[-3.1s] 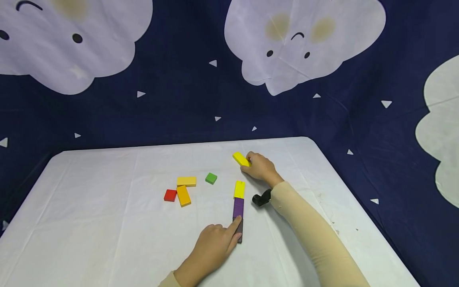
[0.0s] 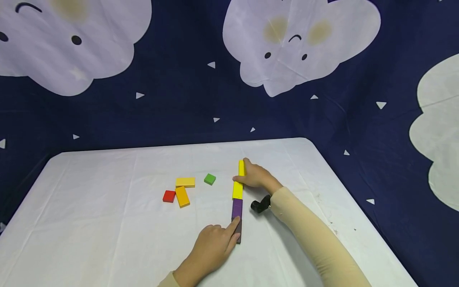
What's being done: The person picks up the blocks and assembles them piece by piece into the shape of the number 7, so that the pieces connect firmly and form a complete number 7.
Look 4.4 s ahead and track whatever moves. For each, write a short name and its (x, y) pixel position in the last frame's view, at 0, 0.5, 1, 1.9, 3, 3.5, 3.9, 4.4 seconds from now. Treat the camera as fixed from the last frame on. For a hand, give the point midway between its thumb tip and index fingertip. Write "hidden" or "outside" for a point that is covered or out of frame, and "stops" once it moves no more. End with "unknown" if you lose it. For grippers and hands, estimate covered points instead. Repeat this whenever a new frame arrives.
yellow rectangular block: (237, 191) (237, 191) (238, 191) (239, 196) stops
purple rectangular block: (237, 209) (237, 209) (237, 209) (238, 216) (239, 218) stops
dark brown block: (238, 232) (238, 232) (238, 233) (239, 240) (240, 243) stops
left hand: (240, 229) (240, 229) (241, 230) (242, 237) stops
right hand: (240, 169) (239, 169) (239, 170) (238, 174) stops

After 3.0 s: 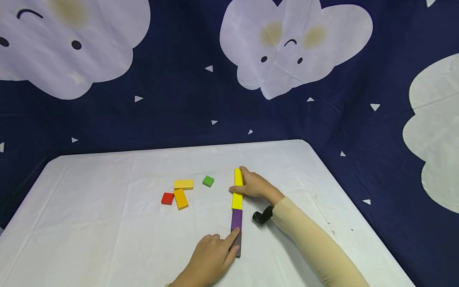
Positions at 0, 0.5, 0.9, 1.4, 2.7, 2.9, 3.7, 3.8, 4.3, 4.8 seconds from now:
small green square block: (208, 181) (208, 181) (208, 181) (208, 181) (208, 181) (208, 181) (207, 182) (208, 182) (209, 181) (214, 172)
right hand: (236, 178) (236, 180) (235, 179) (235, 177) (210, 183) (209, 183) (207, 184) (207, 183) (208, 182) (214, 173)

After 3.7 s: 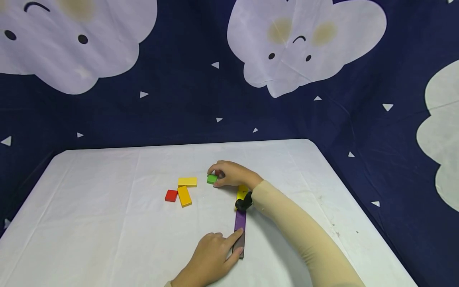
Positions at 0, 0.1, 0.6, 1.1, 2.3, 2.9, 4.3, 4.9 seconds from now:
small green square block: (212, 179) (212, 179) (213, 178) (218, 170) (239, 162) (238, 162) (242, 164) (243, 165)
right hand: (211, 181) (211, 181) (212, 180) (218, 171) (239, 161) (238, 162) (240, 163) (242, 165)

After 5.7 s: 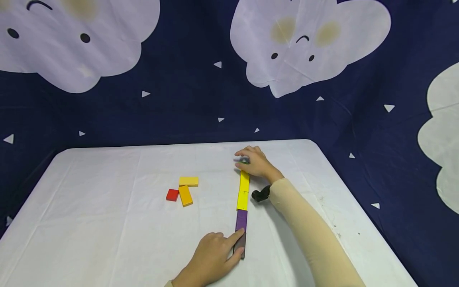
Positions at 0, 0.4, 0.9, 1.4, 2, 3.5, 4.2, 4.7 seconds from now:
light yellow-orange rectangular block: (189, 182) (189, 182) (189, 182) (189, 182) (190, 180) (226, 162) (230, 162) (231, 165)
right hand: (236, 160) (218, 163) (196, 175) (187, 186) (190, 183) (227, 163) (232, 163) (234, 166)

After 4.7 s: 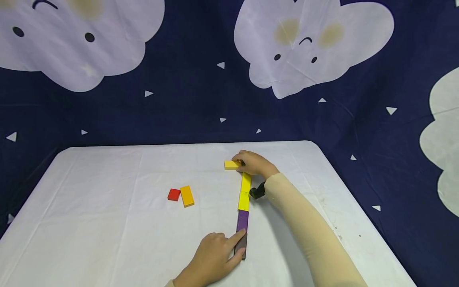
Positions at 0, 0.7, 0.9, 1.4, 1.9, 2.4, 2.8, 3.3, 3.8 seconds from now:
right hand: (235, 166) (238, 167) (238, 167) (238, 167) (235, 165) (208, 171) (189, 186) (182, 198) (183, 198)

